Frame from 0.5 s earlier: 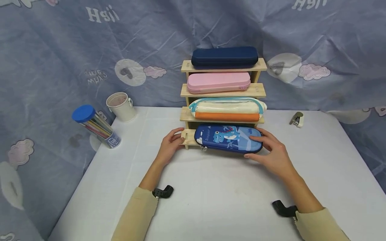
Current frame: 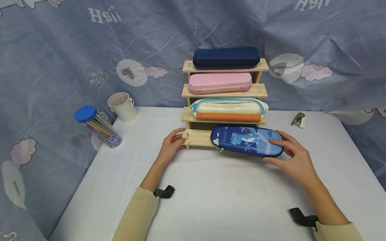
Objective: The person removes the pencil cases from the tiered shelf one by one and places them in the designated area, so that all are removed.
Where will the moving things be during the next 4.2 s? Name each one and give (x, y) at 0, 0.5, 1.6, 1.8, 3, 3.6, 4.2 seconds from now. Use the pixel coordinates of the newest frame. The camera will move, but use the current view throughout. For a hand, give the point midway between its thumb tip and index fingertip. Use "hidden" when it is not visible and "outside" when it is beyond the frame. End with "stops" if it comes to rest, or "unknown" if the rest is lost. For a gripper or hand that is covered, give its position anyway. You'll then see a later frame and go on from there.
blue dinosaur pencil case: (247, 141) (268, 146) (302, 148) (304, 147) (301, 143) (303, 145) (303, 145)
right hand: (272, 149) (295, 155) (336, 158) (337, 156) (332, 153) (339, 138) (310, 124)

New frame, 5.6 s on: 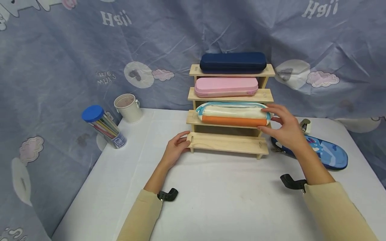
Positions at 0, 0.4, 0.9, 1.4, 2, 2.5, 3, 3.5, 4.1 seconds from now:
cream and orange pencil pouch: (235, 114) (235, 115) (237, 116) (241, 121) (248, 127) (258, 133) (268, 139) (278, 148) (291, 157)
right hand: (266, 119) (266, 119) (269, 123) (274, 127) (282, 135) (295, 143) (307, 153) (319, 161) (332, 171)

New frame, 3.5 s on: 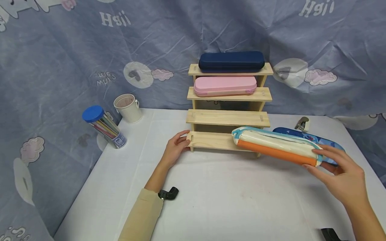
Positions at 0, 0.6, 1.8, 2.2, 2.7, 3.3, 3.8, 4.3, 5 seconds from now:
cream and orange pencil pouch: (277, 146) (290, 155) (313, 168) (315, 172) stops
right hand: (317, 158) (330, 167) (356, 185) (356, 187) (356, 187) (359, 181) (369, 177) (367, 174) (354, 166)

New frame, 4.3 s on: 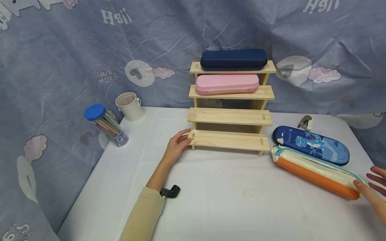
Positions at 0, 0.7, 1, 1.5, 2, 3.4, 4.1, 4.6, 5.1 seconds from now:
right hand: (371, 173) (358, 166) (349, 163) (337, 156) (323, 150) (292, 134) (278, 124) (271, 117) (268, 115)

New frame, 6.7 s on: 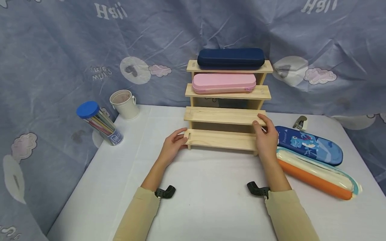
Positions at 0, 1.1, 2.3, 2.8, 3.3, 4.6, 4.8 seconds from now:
pink pencil case: (224, 83) (224, 83) (224, 83) (225, 83) (223, 85) (199, 91) (196, 93)
left hand: (191, 133) (183, 112) (204, 81) (206, 84) (206, 88) (180, 97) (177, 100)

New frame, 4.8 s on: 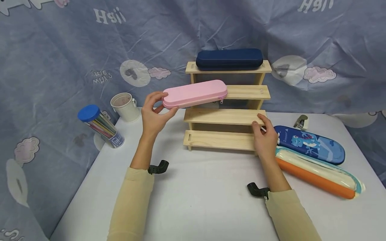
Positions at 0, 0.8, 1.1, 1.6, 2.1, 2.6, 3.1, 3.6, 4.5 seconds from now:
pink pencil case: (195, 94) (181, 98) (176, 99) (168, 102) (159, 102) (153, 103) (158, 111) (162, 119) (164, 124)
left hand: (176, 101) (162, 108) (158, 111) (150, 114) (142, 115) (138, 116) (145, 121) (150, 129) (152, 135)

